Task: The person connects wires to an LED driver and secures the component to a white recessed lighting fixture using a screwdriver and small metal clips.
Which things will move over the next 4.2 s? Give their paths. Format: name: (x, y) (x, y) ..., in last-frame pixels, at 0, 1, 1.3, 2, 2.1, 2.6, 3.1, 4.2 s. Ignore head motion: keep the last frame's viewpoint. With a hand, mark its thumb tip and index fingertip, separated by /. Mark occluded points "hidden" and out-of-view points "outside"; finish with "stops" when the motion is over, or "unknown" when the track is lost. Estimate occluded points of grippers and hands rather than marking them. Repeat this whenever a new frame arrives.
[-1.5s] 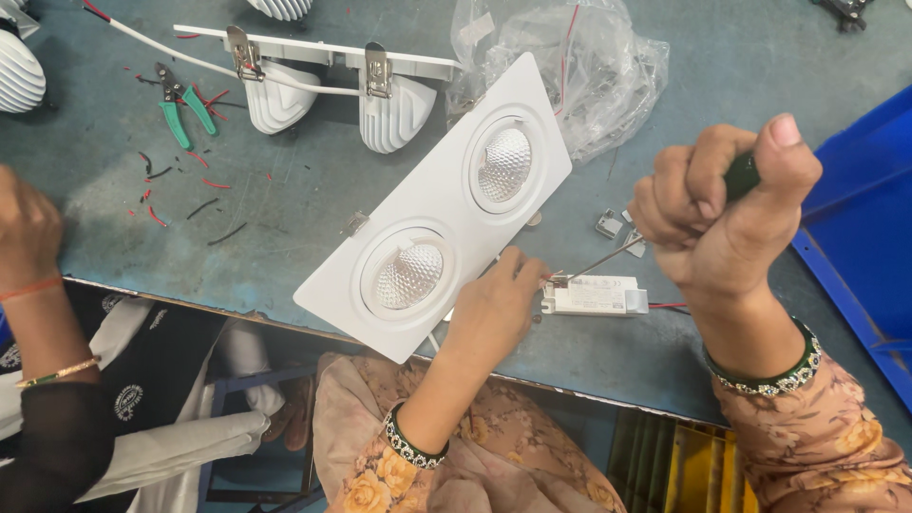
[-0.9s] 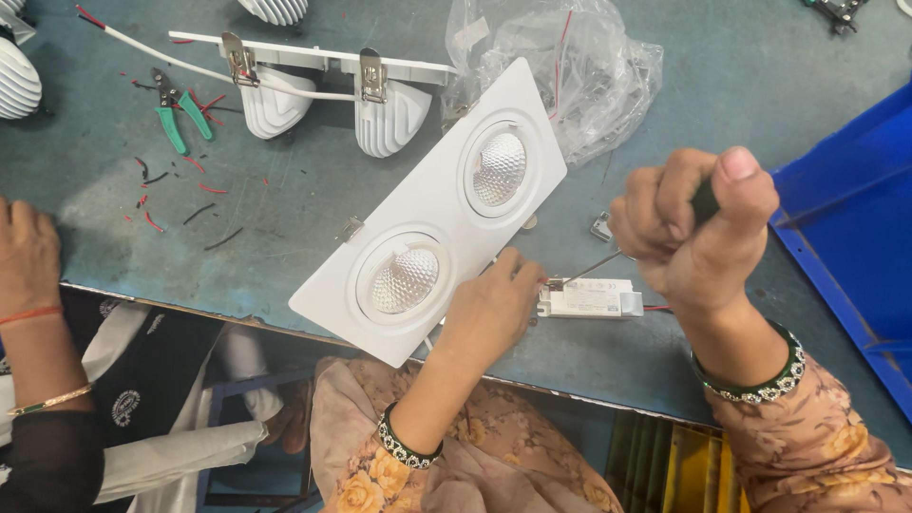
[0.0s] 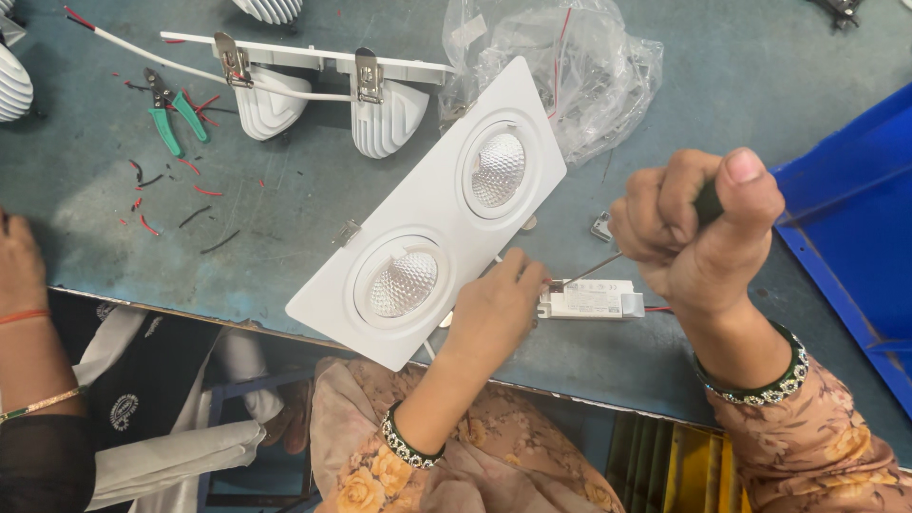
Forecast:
green-handled screwdriver: (630, 249) (637, 251) (632, 259) (638, 273) (637, 275) (636, 277) (632, 279) (695, 231)
left hand: (538, 289)/(538, 282) (533, 291)/(535, 279) (535, 295)/(537, 282) (520, 301)/(532, 283) (520, 302)/(531, 285) (523, 301)/(528, 292) (527, 302)/(530, 293) (544, 278)/(543, 264)
right hand: (748, 159)/(692, 244) (773, 152)/(705, 247) (754, 172)/(694, 248) (760, 182)/(705, 258) (760, 184)/(706, 260) (755, 188)/(708, 263) (752, 192)/(704, 264) (800, 197)/(708, 264)

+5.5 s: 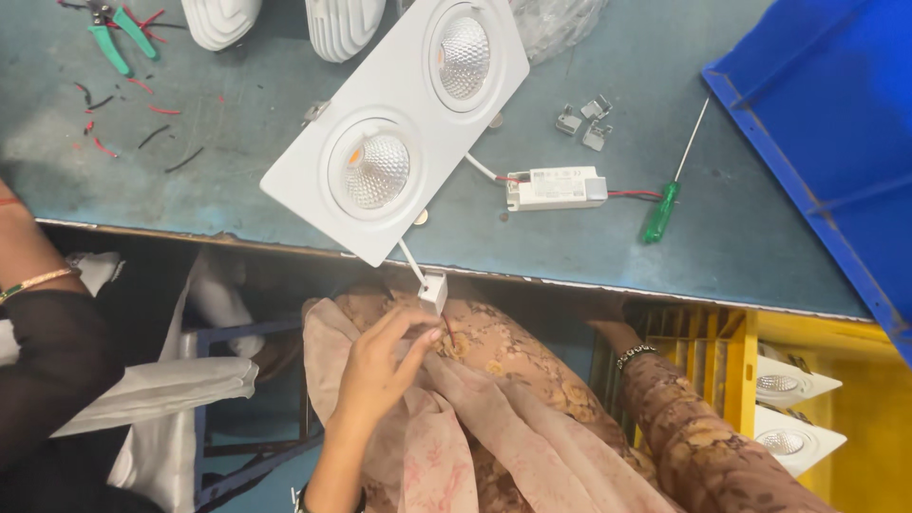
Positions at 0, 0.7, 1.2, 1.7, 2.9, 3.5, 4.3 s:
white LED driver: (556, 188) (556, 188) (556, 188) (561, 207) (557, 216) (561, 217) (563, 208)
left hand: (437, 333)/(436, 319) (443, 330)/(442, 314) (479, 314)/(478, 300) (515, 219)/(513, 202) (497, 216)/(505, 199) (507, 216)/(509, 207) (502, 221)/(510, 199)
right hand: (558, 295)/(577, 260) (529, 316)/(546, 306) (570, 352)/(554, 331) (577, 232)/(572, 193) (572, 248)/(568, 202) (569, 248)/(566, 203) (669, 283)/(655, 255)

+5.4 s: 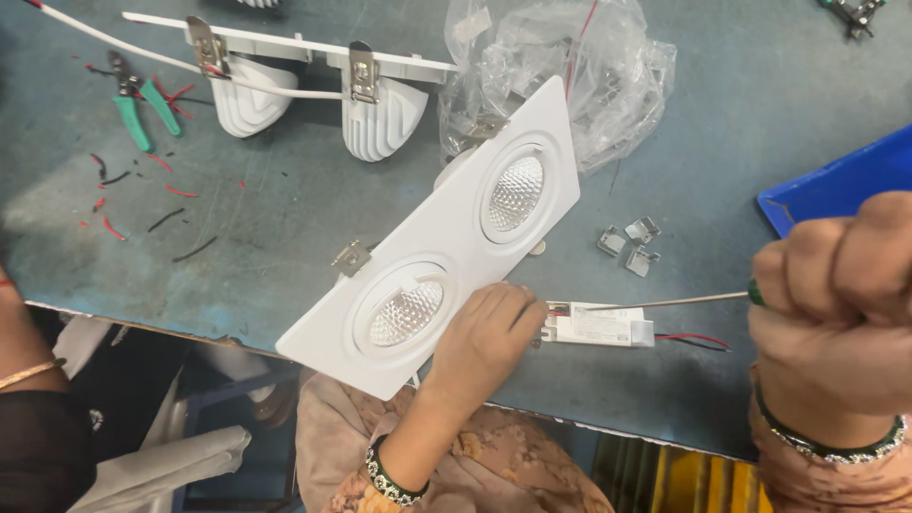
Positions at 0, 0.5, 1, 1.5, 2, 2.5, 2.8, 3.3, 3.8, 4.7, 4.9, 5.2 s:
green-handled screwdriver: (734, 295) (689, 294) (680, 299) (669, 306) (651, 322) (663, 318) (664, 341) (680, 485) outside outside outside outside
left hand: (529, 326)/(537, 310) (528, 328)/(538, 309) (528, 325)/(537, 308) (532, 327)/(540, 309) (543, 337)/(544, 328) (536, 330)/(544, 320) (545, 371)/(543, 337) outside outside outside outside outside
right hand: (881, 269)/(884, 317) (890, 273)/(837, 286) (886, 259)/(819, 289) (891, 280)/(795, 311) (880, 330)/(766, 352) (876, 290)/(767, 323) (894, 337)/(785, 362) outside outside outside outside outside

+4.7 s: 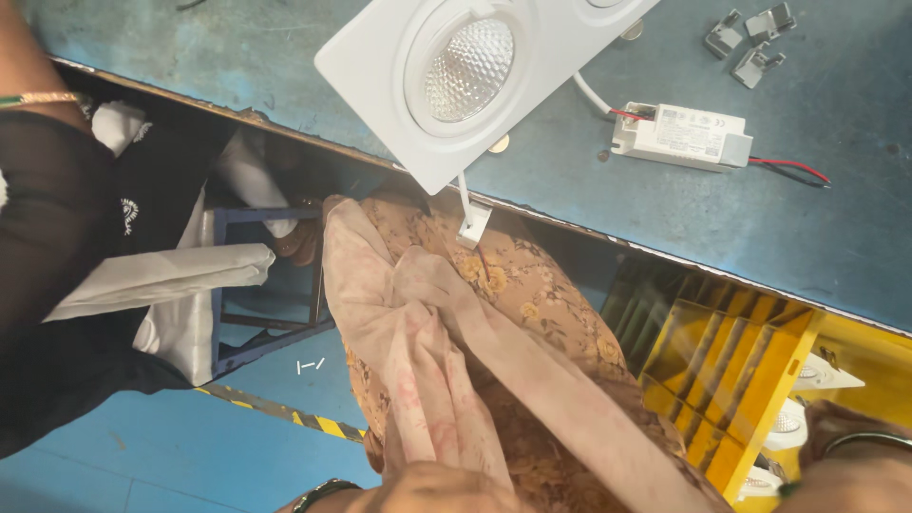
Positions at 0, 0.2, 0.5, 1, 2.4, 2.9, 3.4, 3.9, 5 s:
green-handled screwdriver: (762, 400) (763, 397) (706, 403) (852, 411) hidden outside stops
white LED driver: (681, 137) (681, 137) (681, 137) (681, 137) (681, 137) (683, 120) (683, 118) (700, 111) (675, 134)
small grey clip cover: (755, 66) (755, 66) (755, 66) (755, 66) (755, 66) (755, 66) (724, 68) hidden (654, 113)
left hand: outside/(519, 512) outside outside/(636, 504) (628, 506)/(664, 477) (632, 150)/(639, 53) (629, 146)/(644, 59) (631, 143)/(644, 62) (641, 140)/(655, 68) (628, 161)/(649, 25)
right hand: outside outside outside (891, 461)/(803, 439) outside (724, 76)/(770, 36) (729, 68)/(739, 48) (731, 70)/(754, 53) (664, 136)/(665, 92)

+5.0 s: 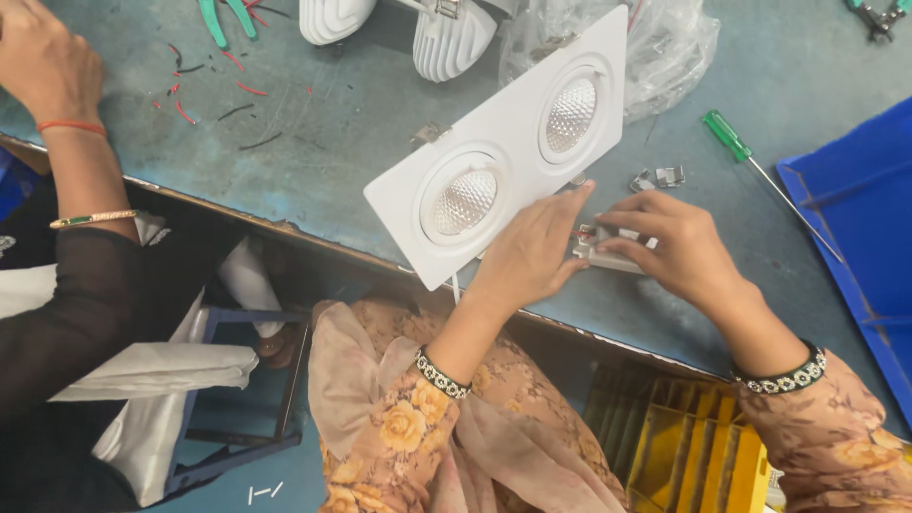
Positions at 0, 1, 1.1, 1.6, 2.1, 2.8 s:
white LED driver: (616, 249) (608, 245) (608, 246) (637, 249) stops
white twin recessed light fixture: (507, 154) (509, 148) (506, 152) (516, 152) (519, 149) (533, 149)
small grey clip cover: (598, 235) (581, 234) (579, 235) (605, 240) stops
left hand: (584, 267)/(589, 181) (580, 246)/(580, 173) (579, 249)/(581, 173) (556, 239)/(545, 193) (558, 238)/(553, 200) (432, 389)/(419, 369)
right hand: (609, 250)/(605, 219) (587, 243)/(593, 222) (585, 243)/(591, 223) (623, 113)/(627, 178) (663, 118)/(666, 176) (572, 119)/(547, 62)

